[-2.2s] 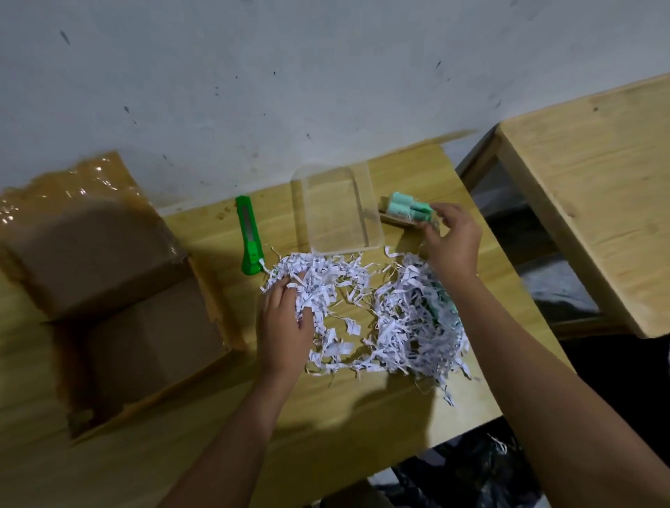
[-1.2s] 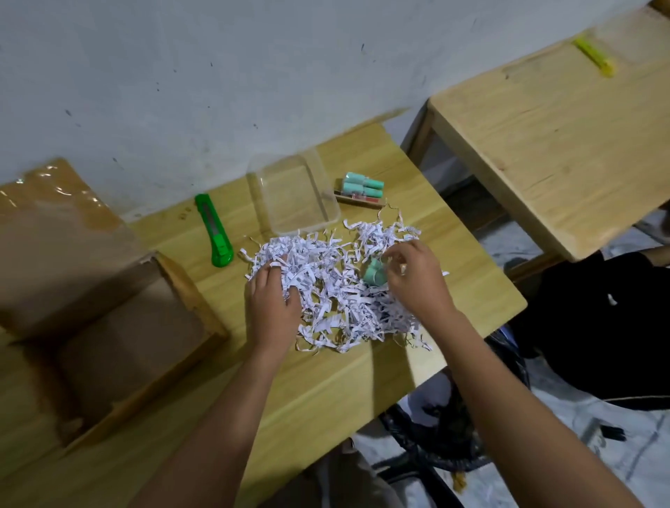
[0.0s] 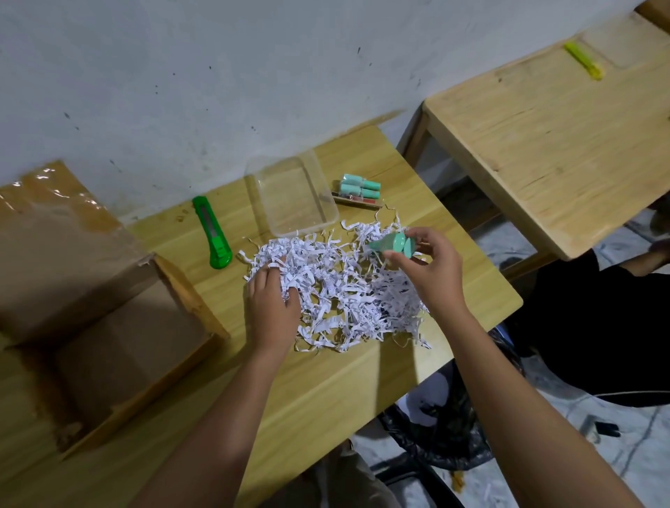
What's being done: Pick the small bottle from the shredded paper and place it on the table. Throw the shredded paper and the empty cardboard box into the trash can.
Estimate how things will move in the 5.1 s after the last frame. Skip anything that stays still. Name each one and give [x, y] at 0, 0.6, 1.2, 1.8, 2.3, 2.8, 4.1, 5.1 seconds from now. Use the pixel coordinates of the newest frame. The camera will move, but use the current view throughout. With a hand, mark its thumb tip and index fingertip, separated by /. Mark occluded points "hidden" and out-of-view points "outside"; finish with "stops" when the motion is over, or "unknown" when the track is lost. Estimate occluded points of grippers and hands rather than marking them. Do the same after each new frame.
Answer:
small mint-green bottle: [394, 245] [417, 216] [404, 182] [390, 174] stops
pile of shredded white paper: [340, 287] [340, 287] [340, 287] [340, 287] [340, 290] [348, 315] [348, 297] [467, 373]
left hand: [289, 287]/[280, 277] [289, 289]/[280, 278] [286, 290]/[282, 280] [286, 286]/[285, 259] [297, 296]/[279, 266] [305, 278]/[285, 256] [351, 274]/[367, 279] [514, 354]/[523, 364]
right hand: [386, 250]/[403, 234] [419, 220]/[429, 210] [402, 185]/[414, 176] [365, 201]/[368, 190] [381, 229]/[377, 220] [342, 244]/[335, 230] [340, 325]/[365, 252] [500, 390]/[532, 361]

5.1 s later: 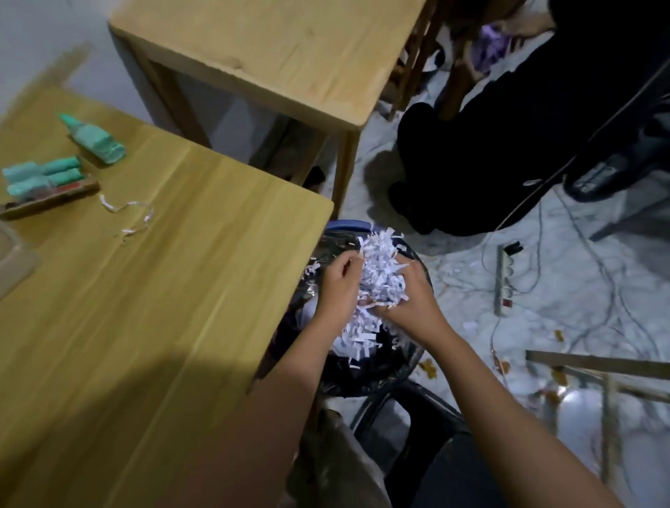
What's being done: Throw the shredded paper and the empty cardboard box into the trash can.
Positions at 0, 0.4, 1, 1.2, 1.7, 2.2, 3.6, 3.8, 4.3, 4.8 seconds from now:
pile of shredded white paper: [373, 288] [357, 305] [335, 332] stops
left hand: [360, 260]/[370, 266] [351, 274]/[352, 275] [202, 284]/[201, 256] [64, 343]/[47, 330] [71, 355]/[27, 340] [66, 359]/[24, 344] outside outside outside outside
right hand: [365, 305]/[382, 254] [363, 311]/[377, 274] [334, 254]/[330, 228] [228, 249]/[222, 219] [97, 257]/[82, 235] [265, 288]/[252, 288] outside outside outside outside

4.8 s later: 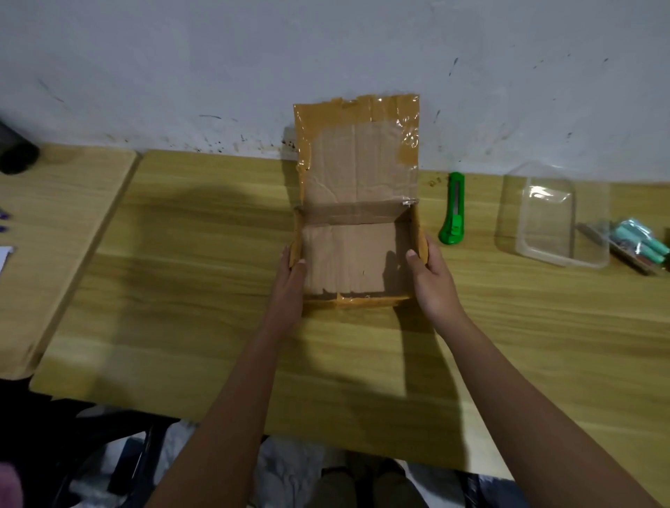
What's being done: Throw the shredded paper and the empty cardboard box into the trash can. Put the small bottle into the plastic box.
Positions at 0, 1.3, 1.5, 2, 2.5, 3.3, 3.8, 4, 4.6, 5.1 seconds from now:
small mint-green bottle: outside outside outside outside outside outside outside [658, 235] [650, 223] hidden
open cardboard box: [358, 218] outside outside outside outside outside hidden hidden hidden hidden
bundle of mint-green tubes and brown sticks: [636, 246] [636, 246] [636, 246] [636, 246] [636, 246] [636, 246] [636, 246] [633, 240] [650, 220] [562, 189]
left hand: [303, 260]/[293, 245] outside outside [595, 507]/[587, 494] [581, 487]/[579, 470] outside [535, 200]/[510, 183] [530, 209]/[518, 184] [537, 207]/[522, 185] [535, 214]/[525, 196]
right hand: [411, 249]/[421, 227] outside outside outside outside outside [650, 258]/outside [613, 248]/[663, 211] [643, 217]/outside [554, 187]/[572, 175]

